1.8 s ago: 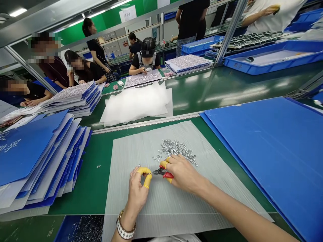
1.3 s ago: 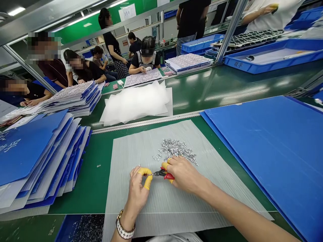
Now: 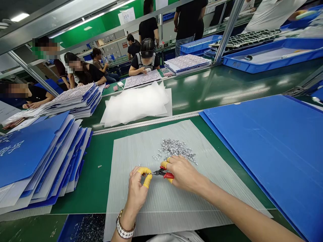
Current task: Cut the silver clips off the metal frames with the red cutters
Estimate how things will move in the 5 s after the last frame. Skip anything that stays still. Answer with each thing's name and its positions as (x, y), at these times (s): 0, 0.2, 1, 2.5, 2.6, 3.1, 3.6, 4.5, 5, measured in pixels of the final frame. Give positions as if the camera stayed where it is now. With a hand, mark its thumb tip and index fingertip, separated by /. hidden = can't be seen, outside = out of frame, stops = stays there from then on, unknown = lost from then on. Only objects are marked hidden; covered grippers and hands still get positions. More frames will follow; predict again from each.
red-handled cutters: (163, 173) (163, 174) (164, 175) (162, 173) (162, 173) (162, 174) (163, 176) (162, 160) (171, 157)
left hand: (150, 174)/(151, 174) (149, 175)/(151, 175) (151, 176)/(153, 178) (151, 174)/(152, 174) (151, 174)/(152, 173) (150, 175)/(152, 174) (152, 177)/(153, 177) (155, 171)/(152, 170) (162, 170)/(163, 167)
right hand: (169, 174)/(167, 172) (169, 174)/(167, 172) (172, 176)/(167, 172) (168, 173)/(165, 171) (168, 174)/(165, 171) (170, 174)/(164, 169) (172, 175)/(166, 171) (159, 166)/(157, 165) (165, 162)/(164, 159)

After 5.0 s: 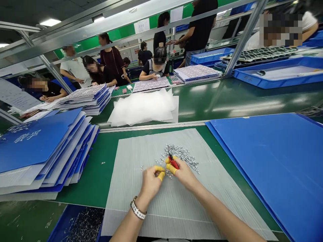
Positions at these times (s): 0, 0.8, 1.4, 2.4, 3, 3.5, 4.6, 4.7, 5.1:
red-handled cutters: (173, 162) (153, 159) (151, 160) (157, 156) (159, 159) (161, 161) (167, 172) stops
small silver clip piece: (142, 167) (138, 165) (136, 165) (148, 160) (150, 161) (154, 167) (156, 170) stops
left hand: (163, 173)/(165, 171) (138, 169)/(141, 168) (137, 164)/(136, 164) (148, 161)/(146, 161) (150, 163)/(148, 161) (155, 169)/(153, 167) (155, 172)/(155, 171) stops
right hand: (167, 166)/(166, 163) (159, 160)/(156, 159) (158, 160)/(155, 159) (149, 160)/(150, 155) (151, 161)/(153, 156) (154, 165)/(154, 161) (172, 174)/(168, 171) (173, 174)/(168, 171) (176, 175)/(173, 175)

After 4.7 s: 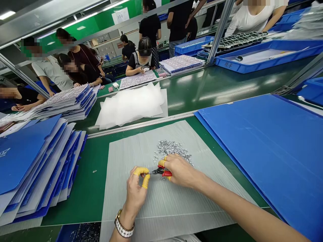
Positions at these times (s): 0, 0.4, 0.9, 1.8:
right hand: (168, 172)/(163, 170) (171, 173)/(167, 173) (170, 170)/(170, 170) (169, 172)/(165, 170)

